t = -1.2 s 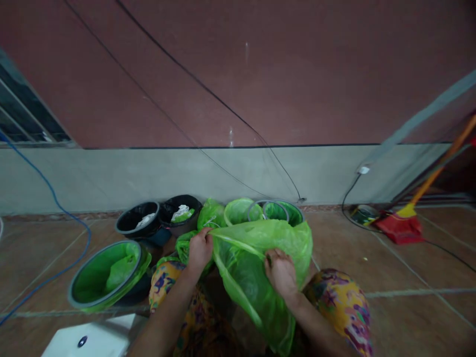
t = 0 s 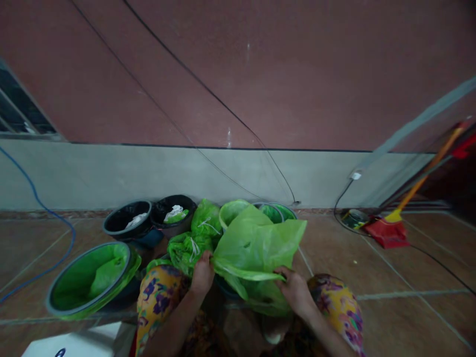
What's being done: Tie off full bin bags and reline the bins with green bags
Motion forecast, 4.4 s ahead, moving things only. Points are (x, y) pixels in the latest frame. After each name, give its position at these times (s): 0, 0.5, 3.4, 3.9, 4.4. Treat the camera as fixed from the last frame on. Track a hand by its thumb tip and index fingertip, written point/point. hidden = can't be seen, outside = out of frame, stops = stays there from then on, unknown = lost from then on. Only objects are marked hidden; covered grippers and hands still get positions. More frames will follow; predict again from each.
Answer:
green plastic bin bag: (257, 258) (253, 275) (236, 284) (235, 274) (239, 274)
left hand: (206, 268)/(214, 262) (218, 260)/(219, 259) (228, 269)/(230, 264) (210, 260)/(213, 253) (210, 250)/(211, 242)
right hand: (278, 282)/(271, 278) (228, 260)/(226, 255) (236, 265)/(238, 266) (255, 260)/(254, 256) unknown

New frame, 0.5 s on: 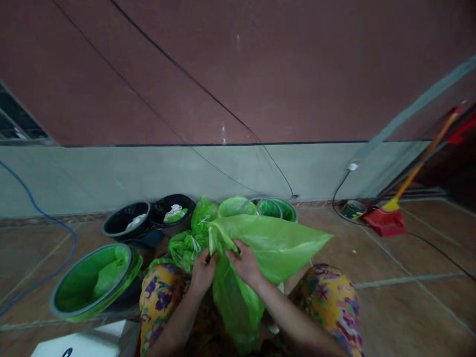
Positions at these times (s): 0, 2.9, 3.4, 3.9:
green plastic bin bag: (253, 266) (238, 276) (237, 267) (240, 266)
left hand: (218, 254)/(219, 253) (230, 262)/(231, 257) (212, 255)/(214, 247) (211, 244)/(211, 237)
right hand: (228, 253)/(225, 248) (237, 258)/(239, 258) (255, 252)/(254, 249) unknown

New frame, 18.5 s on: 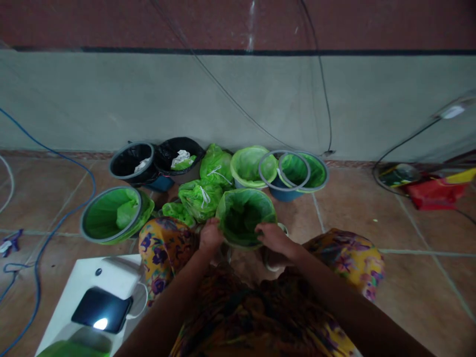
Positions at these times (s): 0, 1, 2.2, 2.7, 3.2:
left hand: (218, 231)/(221, 225) (233, 242)/(235, 241) (241, 252)/(246, 243) (241, 240)/(243, 225) (221, 192)/(224, 198)

